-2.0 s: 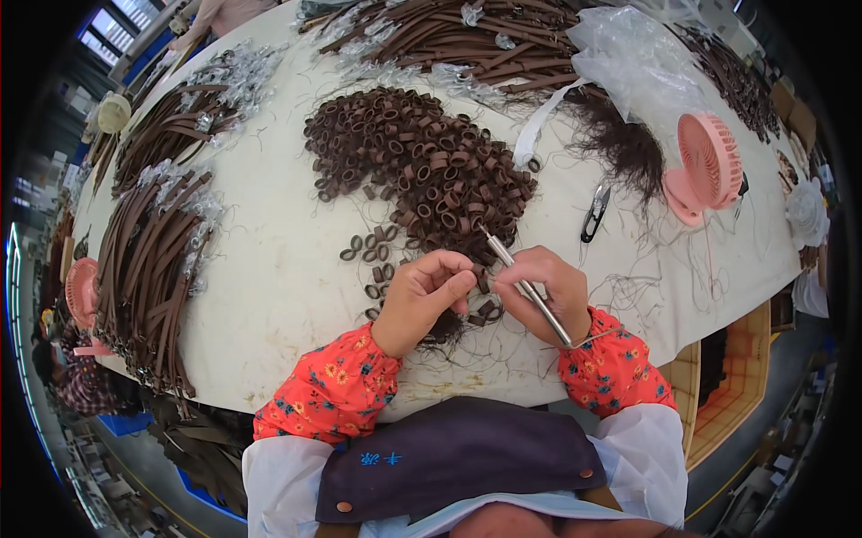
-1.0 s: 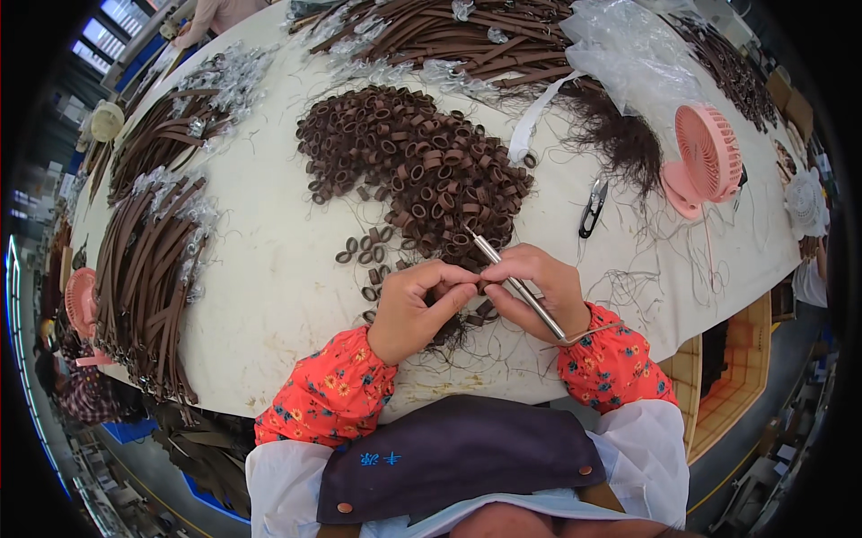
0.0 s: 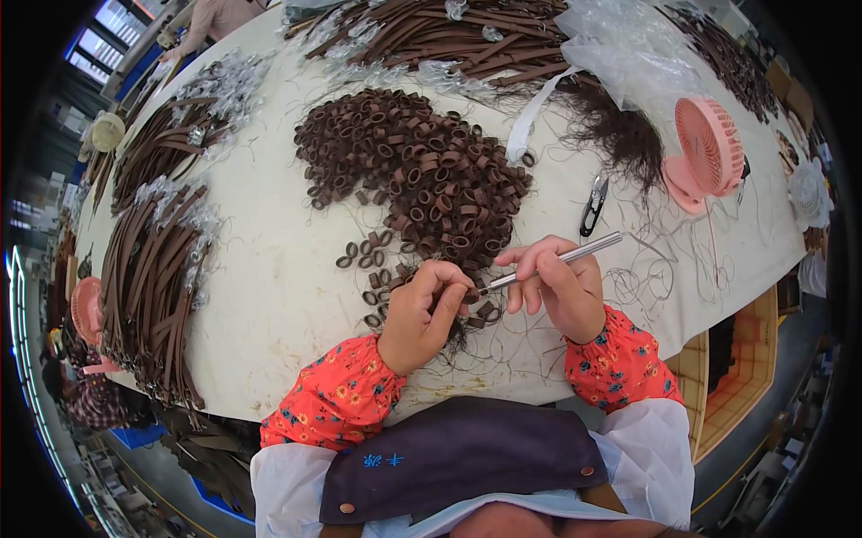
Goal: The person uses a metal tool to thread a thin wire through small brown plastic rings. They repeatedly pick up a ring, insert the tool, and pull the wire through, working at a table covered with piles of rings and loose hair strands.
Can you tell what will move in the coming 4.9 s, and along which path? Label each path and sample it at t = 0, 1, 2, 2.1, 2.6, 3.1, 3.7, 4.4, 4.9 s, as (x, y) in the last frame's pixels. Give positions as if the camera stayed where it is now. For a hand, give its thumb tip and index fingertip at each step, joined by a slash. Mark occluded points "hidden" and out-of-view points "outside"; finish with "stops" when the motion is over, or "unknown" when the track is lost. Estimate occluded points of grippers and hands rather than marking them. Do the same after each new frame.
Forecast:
silver pen-shaped metal tool: (552, 261) (528, 273) (521, 275) (546, 265) (546, 263) (552, 258) (532, 264) (554, 253) (544, 269)
small brown ring: (471, 295) (472, 294) (469, 292) (468, 292) (469, 296) (469, 296) (488, 268) (458, 269) (457, 270)
left hand: (457, 287)/(462, 282) (459, 288)/(462, 282) (455, 280)/(459, 280) (452, 281)/(456, 281) (455, 285)/(459, 283) (454, 284)/(458, 282) (458, 287)/(458, 265) (443, 268)/(450, 266) (445, 268)/(449, 269)
right hand: (547, 255)/(521, 272) (499, 289)/(498, 263) (505, 283)/(500, 263) (529, 268)/(513, 260) (535, 260)/(510, 270) (544, 255)/(519, 262) (503, 279)/(510, 247) (548, 251)/(523, 237) (538, 269)/(510, 268)

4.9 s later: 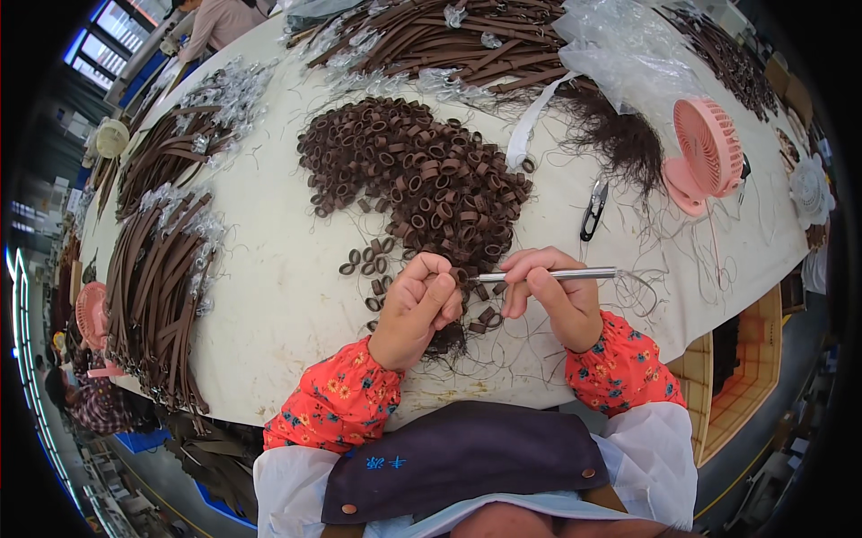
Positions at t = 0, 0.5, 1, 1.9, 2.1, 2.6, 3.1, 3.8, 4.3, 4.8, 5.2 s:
silver pen-shaped metal tool: (544, 274) (544, 277) (506, 283) (550, 249) (550, 249) (544, 263) (524, 292) (543, 259) (517, 283) (515, 292) (523, 284)
small brown ring: (458, 276) (459, 277) (482, 292) hidden hidden hidden hidden hidden hidden hidden hidden
left hand: (446, 275)/(450, 275) (450, 277)/(452, 278) (469, 301)/(474, 292) (482, 344)/(486, 335) (480, 334)/(489, 328) (467, 310)/(469, 296) (444, 266)/(449, 255) (477, 337)/(484, 327) (467, 294)/(468, 288) (465, 289)/(471, 278) (474, 304)/(482, 298)
right hand: (538, 274)/(510, 274) (534, 278)/(511, 279) (489, 306)/(484, 275) (576, 232)/(523, 237) (568, 234)/(521, 238) (555, 254)/(517, 257) (530, 295)/(497, 295) (544, 254)/(513, 255) (486, 304)/(489, 280) (488, 301)/(489, 286) (492, 311)/(499, 287)

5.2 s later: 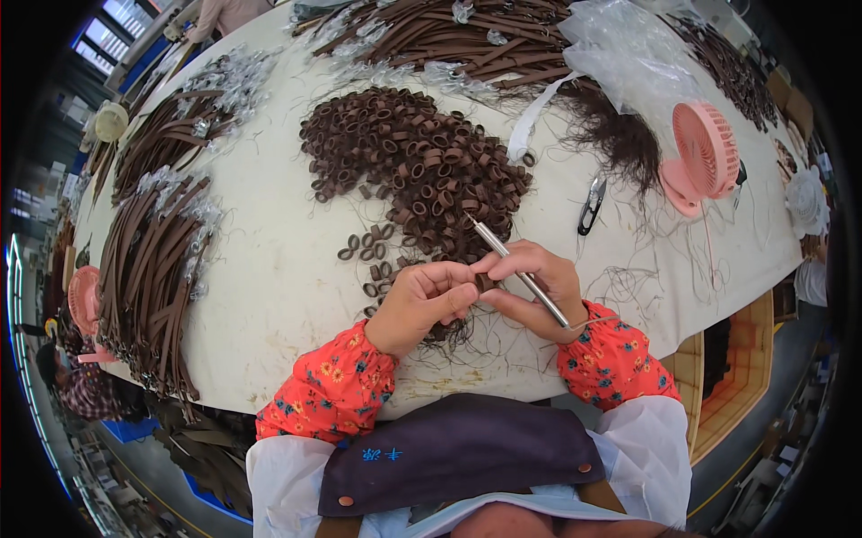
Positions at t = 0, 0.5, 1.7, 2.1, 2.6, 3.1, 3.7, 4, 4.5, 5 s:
silver pen-shaped metal tool: (521, 273) (551, 258) (559, 248) (558, 252) (516, 271) (516, 276) (517, 273) (515, 275) (510, 283) (550, 255)
small brown ring: (483, 281) (462, 268) hidden hidden hidden hidden hidden hidden hidden hidden
small brown ring: hidden hidden hidden (457, 281) (477, 283) (482, 282) (486, 278) (481, 280) (479, 285) (469, 284)
left hand: (472, 291)/(479, 286) (451, 268)/(455, 269) (451, 276)/(448, 255) (461, 294)/(454, 270) (476, 298)/(468, 260) (462, 281)/(467, 274) (463, 288)/(468, 269) (470, 286)/(474, 271) (464, 280)/(468, 274) (451, 273)/(456, 271)
right hand: (489, 298)/(497, 274) (544, 255)/(517, 255) (553, 237)/(524, 244) (540, 255)/(524, 240) (488, 289)/(491, 259) (493, 286)/(491, 261) (493, 283)/(494, 258) (491, 284)/(493, 261) (489, 290)/(488, 270) (548, 248)/(517, 259)

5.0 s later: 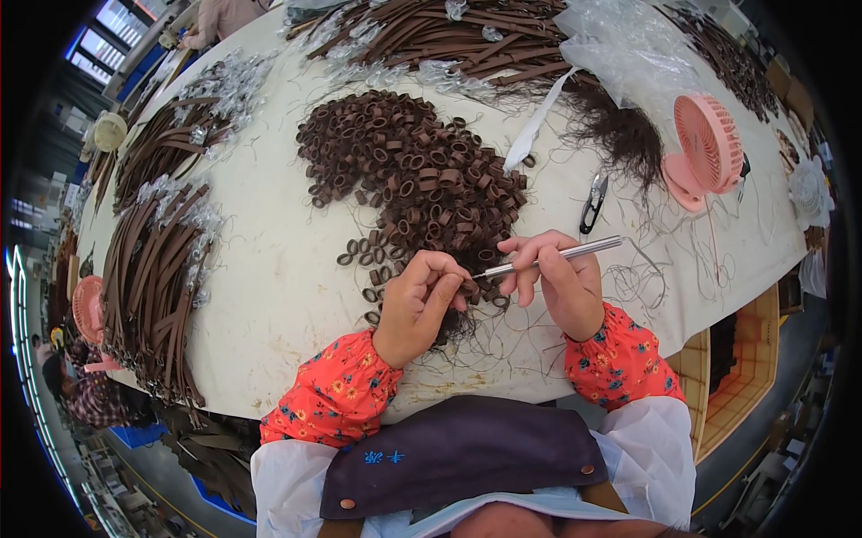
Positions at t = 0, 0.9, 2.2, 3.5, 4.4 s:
silver pen-shaped metal tool: (551, 257) (531, 269) (539, 260) (519, 269) (516, 267)
small brown ring: (470, 286) (472, 289) (468, 290) (488, 271) (466, 285)
left hand: (452, 276)/(457, 274) (456, 279)/(459, 272) (451, 277)/(454, 272) (463, 287)/(460, 250) (454, 272)/(457, 270)
right hand: (549, 250)/(518, 261) (503, 282)/(501, 260) (532, 252)/(508, 266) (500, 278)/(501, 251) (499, 277)/(497, 250)

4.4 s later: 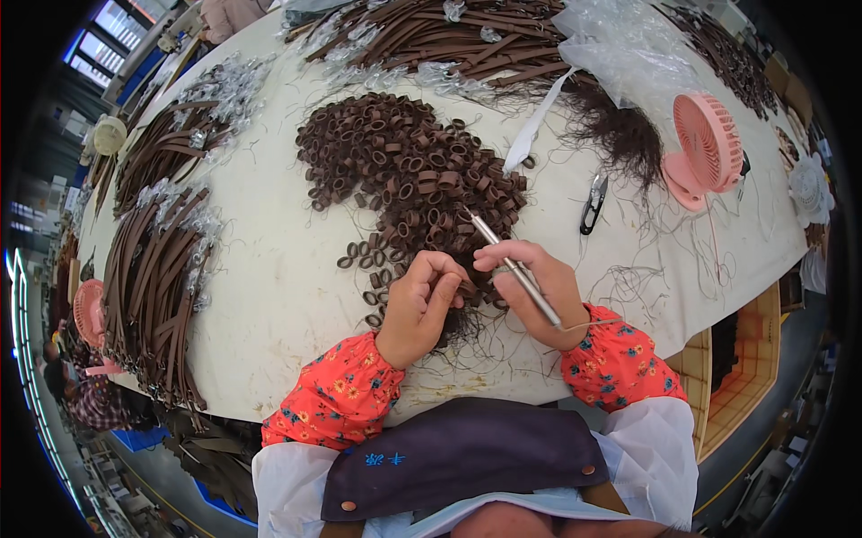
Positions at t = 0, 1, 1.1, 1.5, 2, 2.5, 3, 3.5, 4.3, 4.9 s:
silver pen-shaped metal tool: (516, 269) (540, 261) (530, 266) (509, 270) (518, 260) (543, 261) (531, 262) (537, 252) (499, 292) (515, 270)
small brown ring: (466, 288) (464, 285) (465, 286) (480, 285) (463, 273) (445, 260) (447, 261) (450, 266) (474, 287) (478, 273)
left hand: (454, 274)/(457, 272) (449, 273)/(453, 272) (451, 274)/(453, 271) (464, 281)/(465, 270) (457, 279)/(457, 270) (437, 258)/(440, 261) (438, 259)/(442, 263) (448, 272)/(445, 268) (467, 284)/(480, 276) (462, 286)/(468, 267)
right hand: (499, 280)/(496, 252) (527, 264)/(506, 263) (507, 276)/(500, 261) (493, 288)/(488, 255) (506, 270)/(497, 242) (542, 261)/(513, 259) (529, 264)/(501, 262) (524, 260)/(504, 245) (486, 313)/(479, 289) (491, 281)/(494, 264)

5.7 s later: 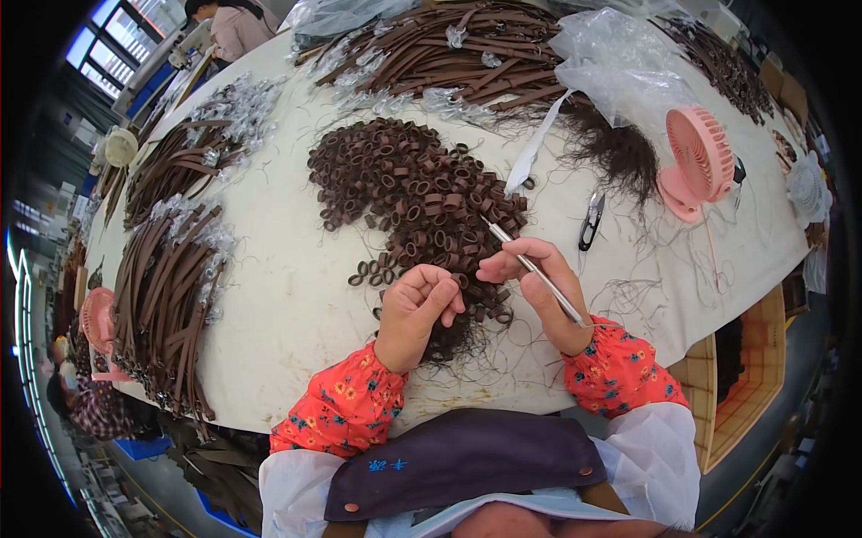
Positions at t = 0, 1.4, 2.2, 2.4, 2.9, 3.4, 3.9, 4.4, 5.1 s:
silver pen-shaped metal tool: (535, 272) (550, 266) (521, 298) (530, 289) (517, 306) (515, 306) (513, 306) (549, 275) (546, 276)
small brown ring: hidden hidden (484, 303) (499, 287) (486, 302) (485, 303) (479, 306) stops
left hand: (451, 281)/(451, 282) (451, 308)/(466, 295) (467, 304)/(475, 299) (441, 291)/(452, 271) (467, 304)/(469, 292) (472, 309)/(472, 293) (464, 301)/(468, 295) stops
right hand: (533, 268)/(509, 250) (543, 263)/(516, 263) (495, 304)/(497, 286) (503, 292)/(507, 275) (499, 303)/(498, 288) (498, 305)/(496, 290) (492, 311)/(489, 290) (530, 278)/(507, 288) (526, 279)/(504, 291)

